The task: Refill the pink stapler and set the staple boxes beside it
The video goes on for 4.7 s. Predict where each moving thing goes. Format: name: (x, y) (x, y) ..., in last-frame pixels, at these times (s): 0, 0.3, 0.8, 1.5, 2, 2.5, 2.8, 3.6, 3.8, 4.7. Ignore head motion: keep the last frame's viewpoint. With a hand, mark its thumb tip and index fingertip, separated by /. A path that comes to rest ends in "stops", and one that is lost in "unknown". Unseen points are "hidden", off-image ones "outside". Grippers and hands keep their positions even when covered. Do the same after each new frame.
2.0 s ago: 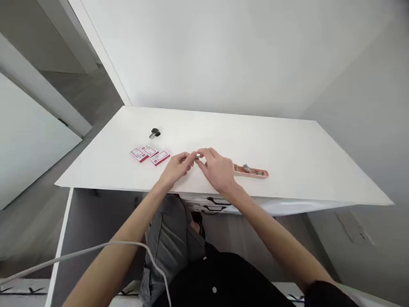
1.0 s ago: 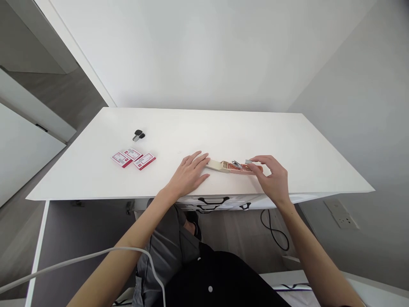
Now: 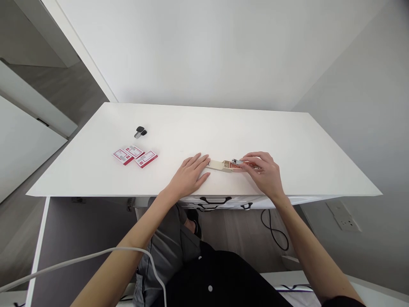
pink stapler: (231, 165) (231, 165) (231, 165) (233, 166) (225, 163) (209, 163) (204, 164) (228, 161) (227, 161) (227, 158)
red and white staple box: (146, 159) (146, 159) (146, 159) (146, 159) (146, 159) (146, 159) (146, 159) (150, 158) (174, 160) (217, 167)
right hand: (242, 163)/(240, 162) (243, 162)/(240, 161) (240, 163)/(240, 163) (252, 171)/(255, 159) (231, 159)/(234, 153) (212, 160)/(217, 161) (207, 164)/(214, 167) (228, 170)/(235, 162) (225, 173)/(233, 158) (222, 175)/(227, 162)

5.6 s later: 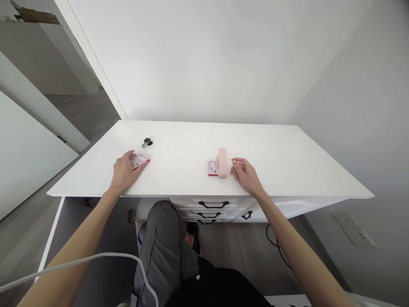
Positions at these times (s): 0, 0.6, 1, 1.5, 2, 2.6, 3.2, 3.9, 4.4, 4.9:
red and white staple box: (142, 159) (144, 161) (145, 160) (146, 160) (163, 162) (212, 165) hidden hidden hidden hidden
red and white staple box: (134, 162) (137, 163) (137, 163) (138, 163) (156, 164) (205, 166) (215, 165) stops
left hand: (147, 162)/(135, 152) (150, 164)/(137, 152) (150, 165)/(137, 152) (150, 164)/(139, 153) (166, 167)/(157, 153) (216, 176)/(212, 151) (225, 180)/(222, 143) (217, 177)/(209, 148) (216, 172)/(209, 147) (184, 157)/(178, 144)

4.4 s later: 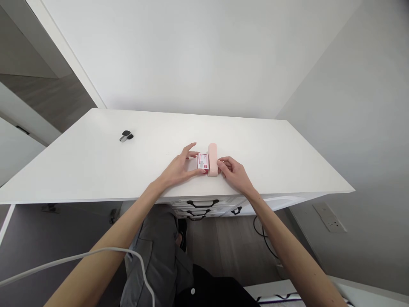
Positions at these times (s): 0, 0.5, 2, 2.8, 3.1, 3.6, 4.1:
red and white staple box: (203, 162) (202, 163) (202, 163) (202, 163) (202, 163) (202, 163) (211, 164)
black and metal staple remover: (127, 136) (127, 136) (201, 151) (203, 153) (203, 153) (203, 153) (207, 154)
left hand: (205, 172)/(197, 144) (169, 155)/(162, 139) (195, 154)/(198, 152) (199, 153)/(202, 144) (165, 154)/(167, 148) (141, 157)/(143, 149) (140, 157)/(142, 150)
right hand: (218, 161)/(217, 165) (218, 161)/(217, 166) (218, 160)/(217, 165) (217, 160)/(216, 165) (226, 160)/(225, 161) (165, 166)/(174, 152) (180, 157)/(192, 146)

